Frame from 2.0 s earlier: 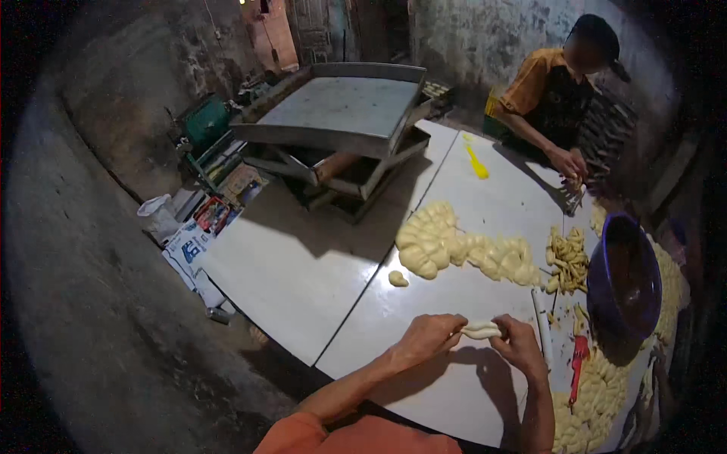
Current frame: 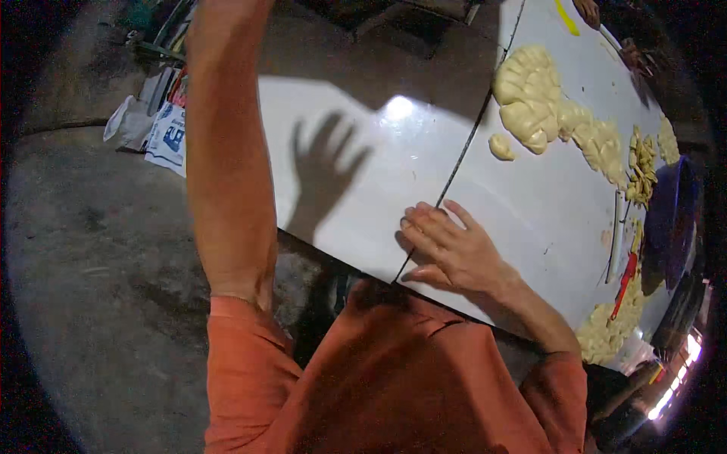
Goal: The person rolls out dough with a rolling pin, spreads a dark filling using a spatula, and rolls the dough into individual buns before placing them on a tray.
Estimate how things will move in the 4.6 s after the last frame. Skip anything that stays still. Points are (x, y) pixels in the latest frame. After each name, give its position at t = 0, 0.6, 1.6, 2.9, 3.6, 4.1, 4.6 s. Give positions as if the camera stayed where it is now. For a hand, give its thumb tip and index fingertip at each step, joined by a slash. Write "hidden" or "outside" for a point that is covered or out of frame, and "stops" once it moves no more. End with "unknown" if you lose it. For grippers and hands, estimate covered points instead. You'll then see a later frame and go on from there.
smaller piece of pale dough: hidden hidden (616, 171) (592, 249) (537, 254) (530, 253) (525, 249)
white rolling pin: (616, 236) (616, 236) (616, 236) (616, 236) (616, 236) (616, 236) (610, 217)
right hand: (413, 276)/(407, 227) (552, 282)/(579, 276) (610, 169)/(618, 163) (587, 250)/(590, 228) (534, 244)/(531, 235) (499, 287)/(529, 249) (601, 237)/(612, 229)

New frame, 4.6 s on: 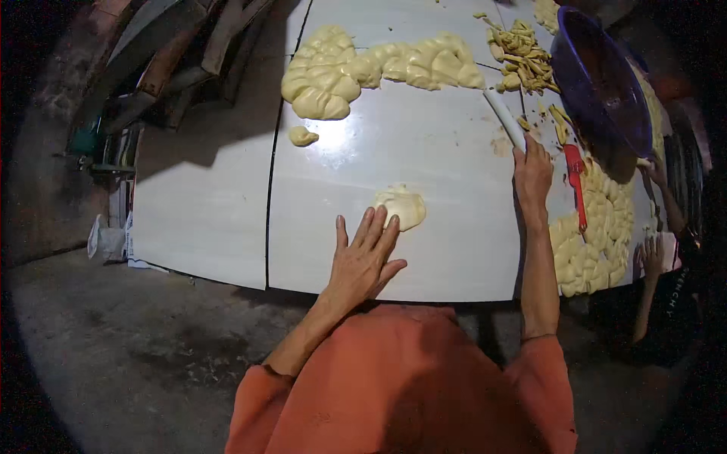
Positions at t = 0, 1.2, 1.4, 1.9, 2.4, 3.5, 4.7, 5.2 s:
smaller piece of pale dough: (400, 208) (399, 184) (401, 200) (400, 207) (397, 196) stops
larger piece of pale dough: hidden hidden hidden hidden hidden (481, 84) (468, 200) (472, 200)
white rolling pin: (509, 125) (402, 199) (402, 235) (398, 190) (419, 150) (497, 138) (497, 138) (467, 181)
left hand: (403, 265)/(393, 219) (388, 178)/(384, 135) (389, 240)/(378, 203) (382, 188)/(366, 153) (378, 144)/(374, 113) (454, 89)/(462, 64) (469, 239)/(459, 197) (456, 232)/(443, 192)
right hand: (516, 151)/(526, 136) (417, 215)/(417, 175) (422, 253)/(421, 217) (413, 180)/(416, 149) (434, 167)/(439, 149) (492, 85)/(489, 82) (476, 231)/(482, 189) (504, 196)/(502, 172)

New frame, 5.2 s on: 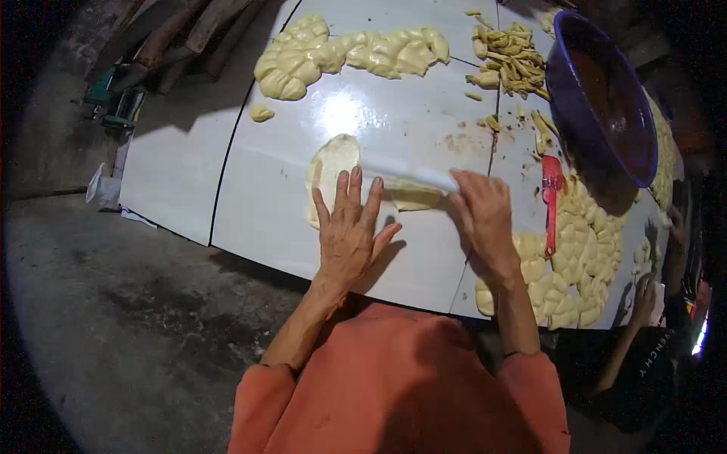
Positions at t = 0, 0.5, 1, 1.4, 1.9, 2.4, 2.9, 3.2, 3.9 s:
larger piece of pale dough: (413, 195) (417, 182) (417, 176) (416, 193) stops
white rolling pin: (411, 175) (416, 149) (416, 187) (415, 236) (423, 168) (468, 148) (468, 157) stops
red spatula: (551, 202) (551, 202) (551, 202) (551, 202) (551, 202) (551, 202) (574, 202) (622, 133) (596, 136)
left hand: (395, 227)/(377, 180) (396, 110)/(384, 81) (412, 165)/(412, 121) (402, 247)/(395, 206) (405, 145)/(398, 109) (397, 206)/(397, 165) (391, 262)/(390, 225) (389, 270)/(392, 239) (392, 273)/(397, 246)
right hand: (454, 198)/(454, 171) (439, 114)/(448, 86) (431, 193)/(435, 157) (430, 259)/(431, 226) (443, 156)/(452, 128) (481, 171)/(495, 157) (571, 221)/(578, 213) (629, 153)/(630, 145) (600, 138)/(595, 141)

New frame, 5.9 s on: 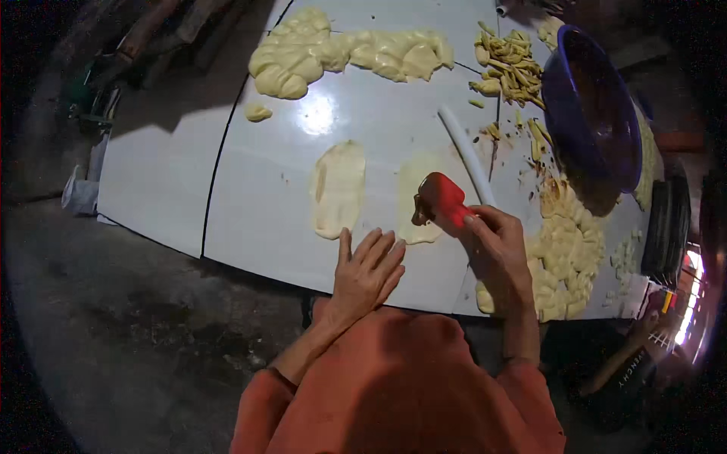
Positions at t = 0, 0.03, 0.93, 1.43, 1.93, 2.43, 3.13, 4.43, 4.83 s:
smaller piece of pale dough: (337, 190) (337, 190) (339, 180) (375, 150) stops
white rolling pin: (468, 157) (468, 157) (468, 157) (468, 157) (466, 166) (442, 146) (425, 132) stops
red spatula: (456, 211) (450, 210) (385, 222) (542, 200) (538, 153) (539, 187) (553, 208) (546, 191) (546, 182)
left hand: (397, 269)/(397, 242) (392, 268)/(390, 241) (346, 251)/(327, 210) (418, 211)/(433, 178) (466, 178)/(472, 176) (436, 161)/(445, 156) (420, 148)/(429, 147) (408, 148)/(422, 150) (409, 151)/(423, 149)
right hand: (465, 219)/(463, 215) (461, 219)/(459, 213) (397, 227)/(404, 224) (539, 207)/(537, 208) (532, 161)/(534, 164) (533, 197)/(536, 197) (547, 219)/(552, 223) (538, 195)/(542, 196) (540, 184)/(542, 184)

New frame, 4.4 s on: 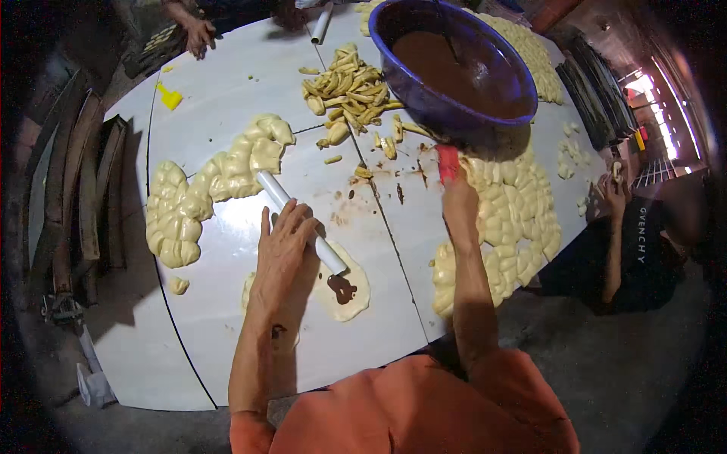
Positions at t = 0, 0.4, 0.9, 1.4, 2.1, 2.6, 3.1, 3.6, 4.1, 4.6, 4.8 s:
smaller piece of pale dough: (249, 293) (249, 293) (249, 293) (249, 293) (249, 293) (249, 293) (249, 293) (250, 334) (258, 325) (264, 318) (262, 318)
red spatula: (451, 177) (445, 172) (455, 174) (421, 176) (444, 191) (407, 222) (311, 299) (311, 287) (309, 307) (310, 322) (322, 310)
left hand: (304, 237)/(315, 231) (306, 239)/(315, 231) (300, 238)/(310, 228) (297, 239)/(309, 223) (361, 236)/(361, 201) (393, 231)/(377, 197) (304, 336)/(270, 309) (312, 350)/(274, 329) (320, 349)/(275, 333) stops
right hand: (448, 183)/(453, 179) (441, 174)/(446, 171) (458, 185)/(466, 184) (426, 185)/(431, 181) (446, 194)/(451, 190) (408, 226)/(415, 227) (321, 304)/(326, 291) (325, 297)/(327, 288) (330, 314)/(327, 305) (339, 327)/(332, 317) (340, 317)/(337, 307)

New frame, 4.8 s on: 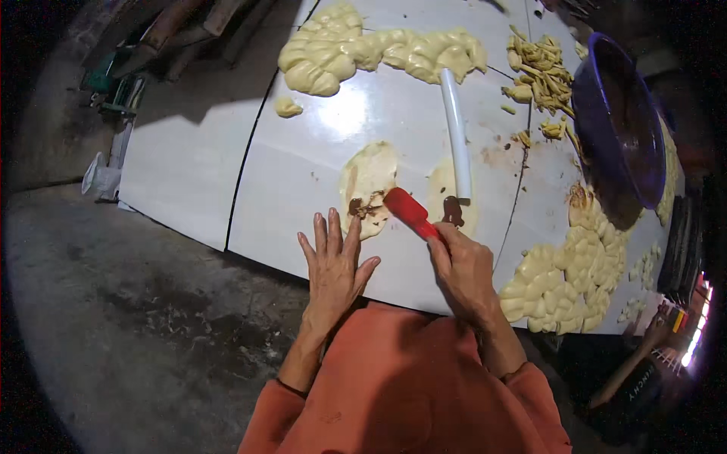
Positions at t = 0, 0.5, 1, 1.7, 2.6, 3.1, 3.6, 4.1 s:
red spatula: (420, 224) (587, 168) (607, 150) (617, 146) (415, 194) (415, 216) (449, 202) (637, 196)
left hand: (377, 259)/(356, 215) (358, 255)/(353, 228) (348, 257)/(349, 239) (351, 256)/(347, 235) (376, 261)/(375, 235) (390, 249)/(380, 198) (367, 259)/(365, 222) (351, 255)/(353, 231)
right hand: (434, 241)/(435, 231) (589, 185)/(584, 176) (611, 158)/(612, 154) (622, 146)/(617, 149) (435, 212)/(433, 200) (429, 227)/(436, 220) (464, 212)/(460, 211) (634, 195)/(637, 203)

